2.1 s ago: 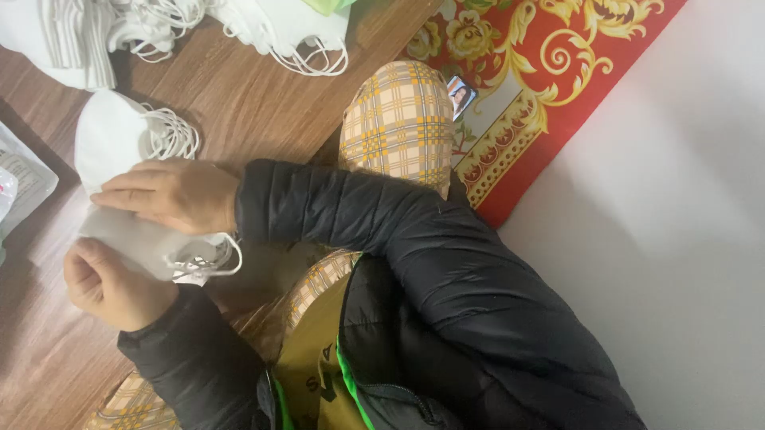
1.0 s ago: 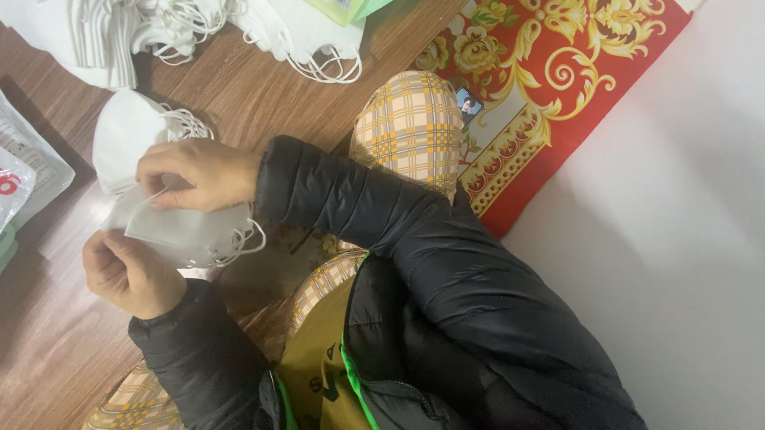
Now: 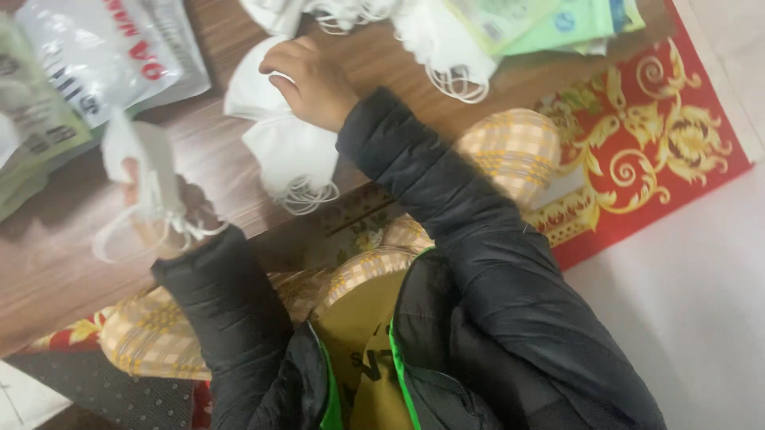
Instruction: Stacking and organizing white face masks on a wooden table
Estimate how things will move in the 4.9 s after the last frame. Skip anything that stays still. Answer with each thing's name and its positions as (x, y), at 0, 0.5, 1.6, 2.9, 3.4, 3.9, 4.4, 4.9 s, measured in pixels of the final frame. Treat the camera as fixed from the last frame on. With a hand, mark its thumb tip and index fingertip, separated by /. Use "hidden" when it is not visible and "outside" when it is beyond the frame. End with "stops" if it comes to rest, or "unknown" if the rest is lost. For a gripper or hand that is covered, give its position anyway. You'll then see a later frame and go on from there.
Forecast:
stack of white face masks: (143, 173) (172, 149) (273, 114) (162, 134) stops
small stack of white face masks: (257, 81) (302, 55) (328, 62) (190, 123) stops
bunch of white face masks: hidden hidden hidden (281, 173) (293, 170) (291, 164) (292, 168) (296, 176)
left hand: (121, 177)/(135, 161) (154, 151)/(153, 134) (234, 111)/(230, 99) (237, 161)/(244, 148) (254, 159)/(261, 147) (246, 153)/(257, 143) (256, 154)/(262, 141) (262, 155)/(271, 147)
right hand: (277, 78)/(265, 72) (280, 76)/(281, 66) (322, 34)/(315, 31) (297, 133)/(297, 114) (291, 138)/(293, 124) (301, 128)/(301, 115) (293, 141)/(295, 131) (285, 162)/(279, 139)

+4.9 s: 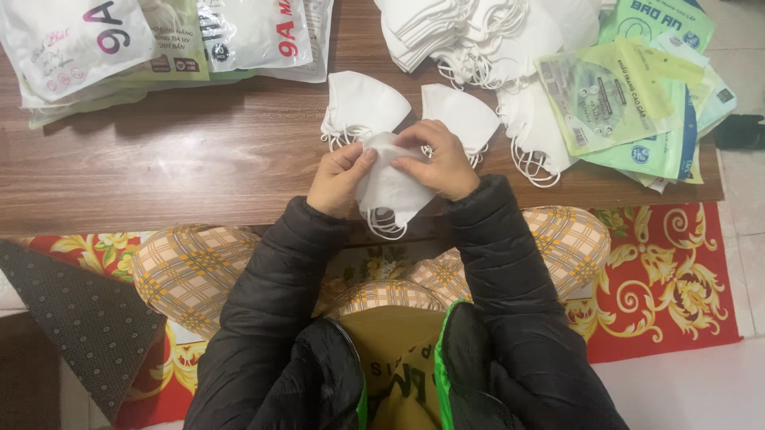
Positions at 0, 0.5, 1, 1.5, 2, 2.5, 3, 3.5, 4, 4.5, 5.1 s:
bunch of white face masks: (392, 179) (390, 176) (395, 177) (390, 180) (391, 186) (400, 182) (382, 157) (377, 157) (389, 169) (390, 167) (382, 162)
white face mask: hidden hidden hidden hidden hidden hidden (449, 113) (438, 124) (395, 169) hidden hidden
left hand: (374, 150)/(380, 147) (367, 145)/(374, 142) (370, 144)/(381, 140) (368, 145)/(379, 145) (369, 146)/(379, 152) (386, 161)/(386, 145) (355, 140)/(331, 99) (360, 146)/(365, 126) (366, 140)/(368, 134) (363, 137)/(365, 134) (356, 135)/(358, 132)
right hand: (390, 164)/(395, 144) (404, 157)/(409, 141) (396, 155)/(402, 140) (387, 150)/(389, 130) (386, 157)/(384, 143) (406, 130)/(404, 122) (452, 120)/(477, 89) (458, 106)/(463, 100) (400, 146)/(405, 140) (455, 123)/(480, 91) (470, 99)/(479, 93)

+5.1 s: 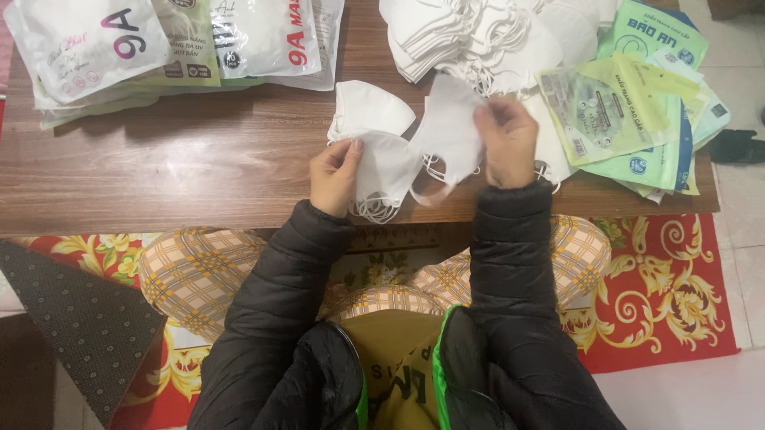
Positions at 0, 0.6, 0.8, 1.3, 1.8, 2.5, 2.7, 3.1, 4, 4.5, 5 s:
white face mask: (449, 127) (393, 173) (393, 173) hidden hidden hidden hidden hidden hidden hidden hidden
white face mask: hidden hidden hidden (447, 120) (445, 121) (443, 124) (447, 122) (449, 129) (395, 175) hidden hidden
left hand: (359, 142)/(361, 139) (360, 144)/(365, 141) (369, 146)/(370, 141) (366, 145)/(368, 139) (367, 145)/(368, 139) (369, 147)/(370, 141) (368, 146)/(369, 141) (358, 141)/(359, 136) (374, 148)/(372, 141) stops
right hand: (470, 109)/(479, 103) (409, 147)/(413, 142) (404, 149)/(409, 143) (450, 133)/(475, 104) (447, 135)/(471, 116) (450, 139)/(471, 124) (457, 123)/(471, 116) (459, 115)/(470, 110) (398, 155)/(404, 150) (450, 128)/(474, 105) (448, 133)/(472, 107)

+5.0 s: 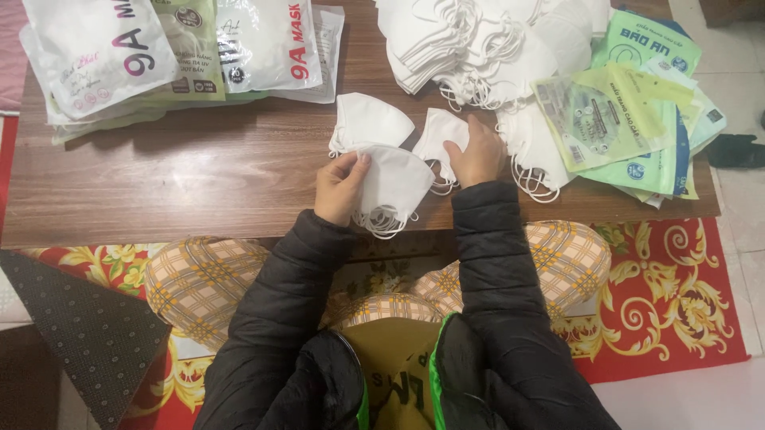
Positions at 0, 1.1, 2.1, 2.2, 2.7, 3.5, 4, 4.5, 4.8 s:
white face mask: (441, 134) (441, 141) (447, 153) (445, 145) (399, 186) hidden hidden hidden hidden
right hand: (447, 144)/(469, 118) (457, 142)/(463, 141) (459, 131)/(461, 124) (450, 133)/(452, 124) (402, 159)/(407, 153) (450, 144)/(475, 122) (451, 146)/(466, 132) (473, 117)/(482, 114) (458, 124)/(472, 119)

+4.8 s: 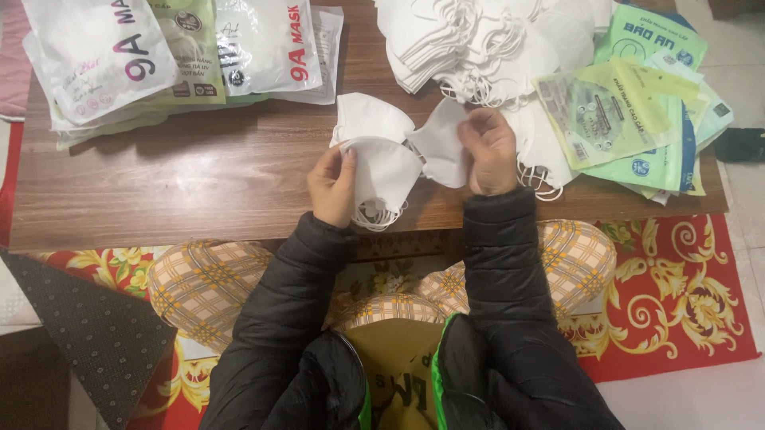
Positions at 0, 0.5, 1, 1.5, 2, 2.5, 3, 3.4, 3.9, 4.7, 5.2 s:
stack of white face masks: (372, 118) (372, 118) (372, 118) (372, 118) (372, 118) (372, 118) (372, 118) (372, 118) (372, 118) (399, 128) (449, 98)
small stack of white face masks: (440, 135) (440, 135) (440, 135) (440, 135) (438, 140) (402, 174) hidden hidden hidden hidden hidden
small stack of white face masks: hidden hidden hidden hidden hidden hidden hidden (374, 174) (377, 184) (400, 121) (449, 95)
bunch of white face masks: (385, 174) (380, 173) (392, 182) (390, 177) (387, 174) (385, 176) (391, 181) (308, 140) (299, 137) (318, 142) (362, 161)
white face mask: (441, 143) (465, 190) (398, 181) hidden hidden hidden hidden hidden hidden hidden hidden
left hand: (353, 152)/(354, 142) (349, 147)/(351, 142) (362, 152)/(367, 146) (361, 153)/(362, 145) (356, 150)/(357, 142) (357, 151)/(359, 142) (368, 155)/(368, 143) (281, 125)/(287, 121) (258, 127)/(265, 119) (271, 129)/(276, 122) (325, 141)/(329, 132)
right hand: (457, 123)/(471, 119) (475, 134)/(476, 141) (402, 155)/(409, 146) (437, 131)/(439, 126) (455, 137)/(463, 132) (415, 157)/(421, 147) (400, 158)/(407, 153) (391, 158)/(399, 146) (377, 189)/(384, 160) (399, 131)/(420, 99) (452, 100)/(474, 70)

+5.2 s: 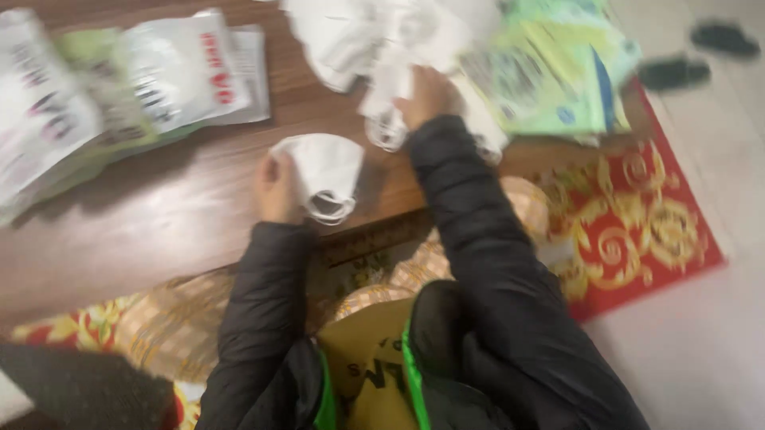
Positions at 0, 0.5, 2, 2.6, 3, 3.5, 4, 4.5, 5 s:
stack of white face masks: (394, 98) (372, 59) (414, 85) stops
small stack of white face masks: (394, 96) (368, 57) hidden hidden hidden hidden hidden hidden hidden
bunch of white face masks: (323, 170) (321, 164) (332, 156) (349, 154) (347, 157) (348, 154) (350, 156) stops
white face mask: hidden hidden (367, 75) (352, 151) (350, 155) hidden hidden hidden hidden
white face mask: hidden hidden hidden hidden hidden (410, 83) (411, 77) (354, 148) hidden
left hand: (284, 156)/(286, 148) (291, 159)/(293, 154) (307, 144)/(309, 139) (309, 139)/(309, 133) (319, 140)/(316, 130) (318, 148)/(296, 120) (323, 153)/(321, 134) (310, 133)/(318, 131) (314, 142)/(319, 140)
right hand: (399, 99)/(412, 69) (377, 63)/(379, 57) (379, 78)/(391, 66) (360, 136)/(364, 133) (349, 142)/(355, 140) (413, 99)/(433, 71) (423, 87)/(427, 79) (362, 136)/(367, 125) (418, 91)/(429, 73)

